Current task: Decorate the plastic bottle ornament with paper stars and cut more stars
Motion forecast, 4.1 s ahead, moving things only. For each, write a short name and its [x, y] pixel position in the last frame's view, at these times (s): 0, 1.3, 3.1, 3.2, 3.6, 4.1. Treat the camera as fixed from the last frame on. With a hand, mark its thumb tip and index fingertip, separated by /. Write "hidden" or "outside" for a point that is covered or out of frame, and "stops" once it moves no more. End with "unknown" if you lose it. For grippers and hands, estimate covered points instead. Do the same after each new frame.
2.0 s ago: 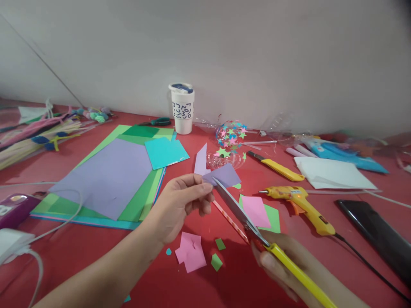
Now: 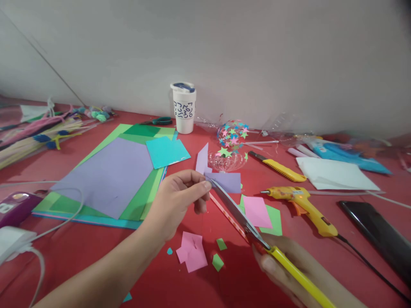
small purple paper piece: [225, 182] [226, 180] [232, 189] [232, 189] [226, 179] [226, 179]
left hand: [211, 183]/[207, 191] [209, 183]/[205, 193] [214, 188]/[210, 198] [214, 189]/[210, 197] [217, 192]/[212, 199] [217, 191]/[213, 202]

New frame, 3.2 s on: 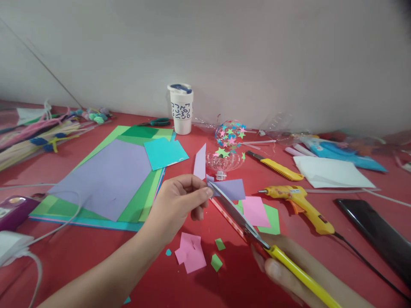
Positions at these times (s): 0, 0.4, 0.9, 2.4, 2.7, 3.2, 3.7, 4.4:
small purple paper piece: [229, 189] [223, 179] [223, 180] [222, 179] [225, 181] [224, 183] [221, 184] [221, 188]
left hand: [211, 189]/[207, 198] [214, 193]/[209, 200] [214, 191]/[210, 203] [215, 191]/[211, 203] [210, 185]/[207, 196] [210, 185]/[207, 192] [206, 185]/[203, 187] [208, 187]/[203, 191]

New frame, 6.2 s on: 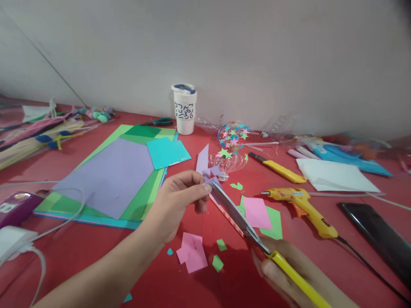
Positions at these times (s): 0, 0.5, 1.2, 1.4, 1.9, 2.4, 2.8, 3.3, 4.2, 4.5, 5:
yellow and red handled scissors: [261, 245] [262, 245] [261, 243] [263, 242] [263, 243] [263, 244] [262, 244] [267, 242] [275, 213] [281, 214] [276, 214]
small purple paper piece: [218, 183] [217, 183] [221, 188] [228, 193] [232, 194] [233, 192] [233, 192] [212, 225] [212, 225] [212, 225] [217, 226]
small purple paper star: hidden hidden hidden hidden hidden hidden hidden [218, 189] [200, 199] [203, 199] [209, 202]
left hand: [212, 187]/[207, 194] [212, 187]/[206, 194] [208, 183]/[206, 191] [213, 189]/[212, 195] [217, 191]/[215, 198] [216, 191]/[214, 198] [217, 191]/[214, 198] [219, 192]/[214, 200] [195, 199]/[196, 205] [200, 201]/[200, 205] [218, 223]/[211, 227]
right hand: [260, 262]/[261, 278] [259, 259]/[261, 277] [260, 257]/[273, 277] [262, 260]/[275, 277] [265, 261]/[274, 279] [257, 256]/[269, 278] [259, 259]/[269, 277] [263, 251]/[271, 274] [262, 224]/[283, 244] [262, 223]/[285, 243] [260, 222]/[283, 240]

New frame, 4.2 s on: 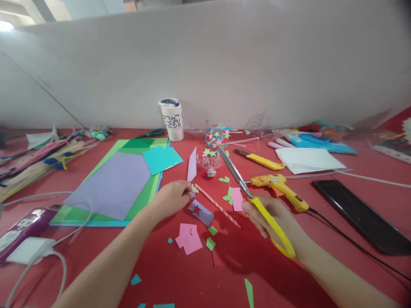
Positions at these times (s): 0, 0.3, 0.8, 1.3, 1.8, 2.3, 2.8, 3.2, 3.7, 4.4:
yellow and red handled scissors: [249, 193] [251, 193] [247, 193] [242, 198] [245, 199] [247, 198] [240, 206] [249, 195] [254, 192] [280, 181]
small purple paper piece: [202, 212] [202, 212] [206, 213] [215, 218] [217, 223] [216, 220] [229, 212] [229, 228] [230, 221] [206, 181]
small purple paper star: [193, 194] [195, 193] [200, 196] [206, 198] [211, 201] hidden hidden hidden hidden [210, 201]
left hand: [188, 195]/[190, 199] [192, 196]/[193, 199] [207, 210]/[202, 215] [218, 210]/[214, 213] [206, 198]/[209, 203] [207, 223]/[212, 212] [216, 217]/[218, 214] [214, 217]/[225, 218] [223, 219]/[231, 202] [206, 188]/[205, 189]
right hand: [238, 203]/[257, 217] [237, 202]/[259, 216] [235, 201]/[257, 214] [230, 210]/[246, 216] [235, 212]/[248, 217] [232, 206]/[250, 215] [232, 217]/[249, 220] [234, 212]/[242, 214] [236, 213]/[241, 207] [256, 190]/[263, 192]

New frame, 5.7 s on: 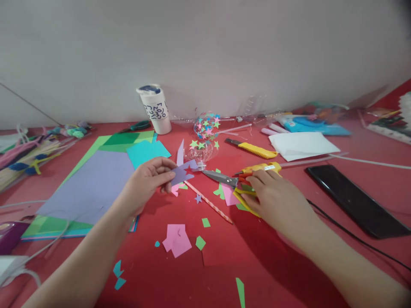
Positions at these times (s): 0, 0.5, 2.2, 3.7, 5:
small purple paper piece: [182, 173] [201, 225] [222, 206] [219, 209] [216, 212]
pink pencil: [208, 202] [205, 189] [263, 203] [258, 202] [250, 204]
left hand: [177, 174]/[177, 172] [190, 219]/[195, 221] [206, 222]/[210, 227] [217, 245]/[217, 230] [214, 248]/[215, 230]
right hand: [242, 191]/[246, 188] [234, 206]/[229, 213] [235, 197]/[229, 195] [233, 215]/[234, 217] [230, 217]/[231, 222]

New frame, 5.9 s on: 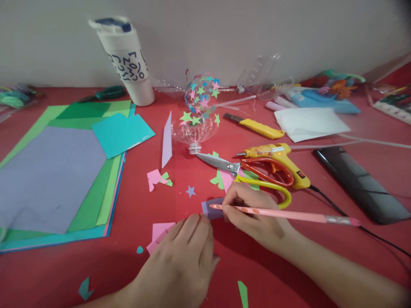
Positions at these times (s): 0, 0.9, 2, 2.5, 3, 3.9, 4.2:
pink pencil: [286, 214] [294, 215] [301, 214] [288, 220] [281, 224] [302, 226] [306, 224]
right hand: [226, 206]/[232, 215] [231, 205]/[237, 213] [237, 211]/[242, 215] [228, 213]/[233, 218] [222, 211]/[223, 217] [231, 208]/[236, 215] [235, 206]/[240, 213]

